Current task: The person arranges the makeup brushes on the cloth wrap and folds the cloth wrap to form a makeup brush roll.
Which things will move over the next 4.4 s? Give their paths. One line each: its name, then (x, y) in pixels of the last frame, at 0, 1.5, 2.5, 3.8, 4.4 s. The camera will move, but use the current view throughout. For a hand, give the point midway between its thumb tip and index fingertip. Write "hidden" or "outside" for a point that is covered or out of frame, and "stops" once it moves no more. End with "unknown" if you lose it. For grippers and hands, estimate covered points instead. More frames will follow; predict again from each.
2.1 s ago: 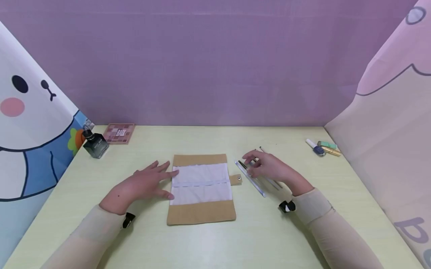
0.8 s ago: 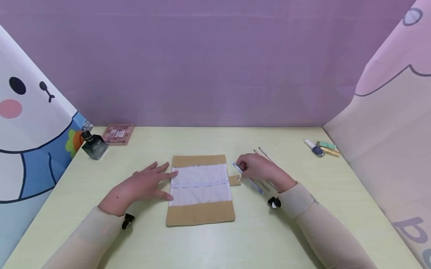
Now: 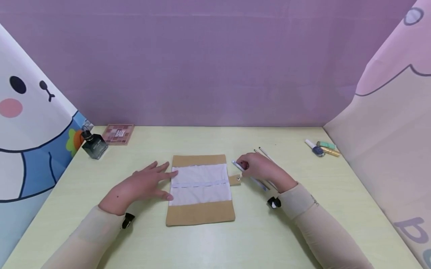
white makeup brush with pale tip: (250, 176) (219, 160) (187, 159) (181, 164) (179, 169)
right hand: (238, 170) (215, 147) (188, 147) (181, 153) (178, 158)

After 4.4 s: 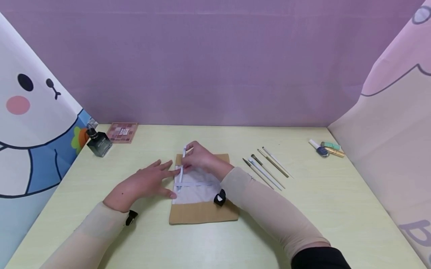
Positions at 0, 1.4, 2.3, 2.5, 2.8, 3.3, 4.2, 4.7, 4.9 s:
white makeup brush with pale tip: (182, 167) (181, 179) (180, 181) (180, 181) (181, 182) (179, 189) stops
right hand: (181, 157) (181, 165) (180, 166) (179, 165) (180, 164) (177, 172) (180, 170) (206, 147) (222, 144)

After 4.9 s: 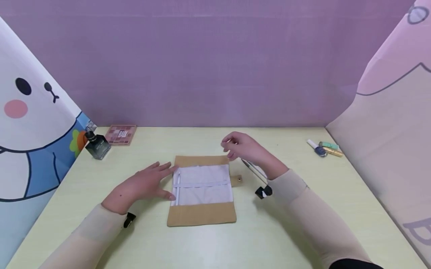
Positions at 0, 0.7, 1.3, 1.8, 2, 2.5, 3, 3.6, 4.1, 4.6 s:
cream makeup brush with dark pointed tip: (256, 175) (256, 175) (256, 175) (253, 177) (253, 176) (254, 177) (255, 174) (235, 163) (209, 157) (196, 159)
right hand: (220, 145) (249, 153) (249, 161) (243, 169) (244, 169) (243, 170) (243, 166) (228, 152) (202, 147) (191, 146)

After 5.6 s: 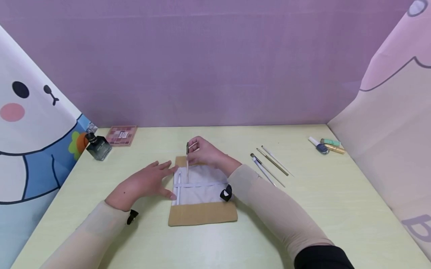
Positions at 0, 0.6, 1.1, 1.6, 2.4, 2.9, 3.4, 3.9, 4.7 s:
cream makeup brush with dark pointed tip: (187, 164) (186, 175) (188, 180) (189, 185) (187, 190) stops
right hand: (185, 152) (182, 159) (184, 163) (186, 169) (185, 176) (186, 178) (188, 170) (204, 151) (247, 145)

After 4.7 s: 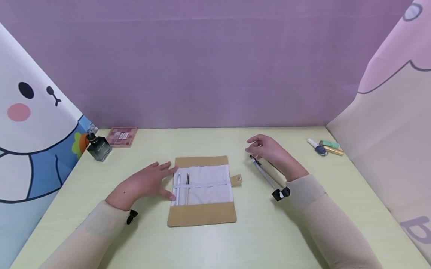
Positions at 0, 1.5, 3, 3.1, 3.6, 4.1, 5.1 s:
pale blue-white makeup brush: (265, 176) (266, 176) (261, 169) (259, 168) (241, 163) (222, 157) (201, 161)
right hand: (246, 146) (255, 167) (250, 161) (249, 159) (233, 151) (217, 145) (200, 149)

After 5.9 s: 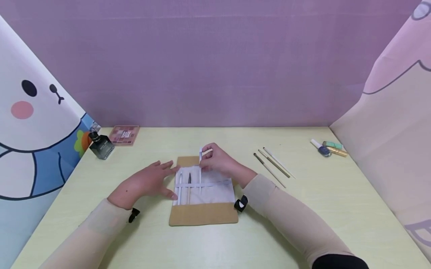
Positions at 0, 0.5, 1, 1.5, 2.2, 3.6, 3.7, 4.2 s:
pale blue-white makeup brush: (200, 173) (200, 181) (201, 184) (202, 188) stops
right hand: (199, 158) (197, 165) (198, 169) (199, 177) (199, 171) (260, 152) (261, 154) (261, 160)

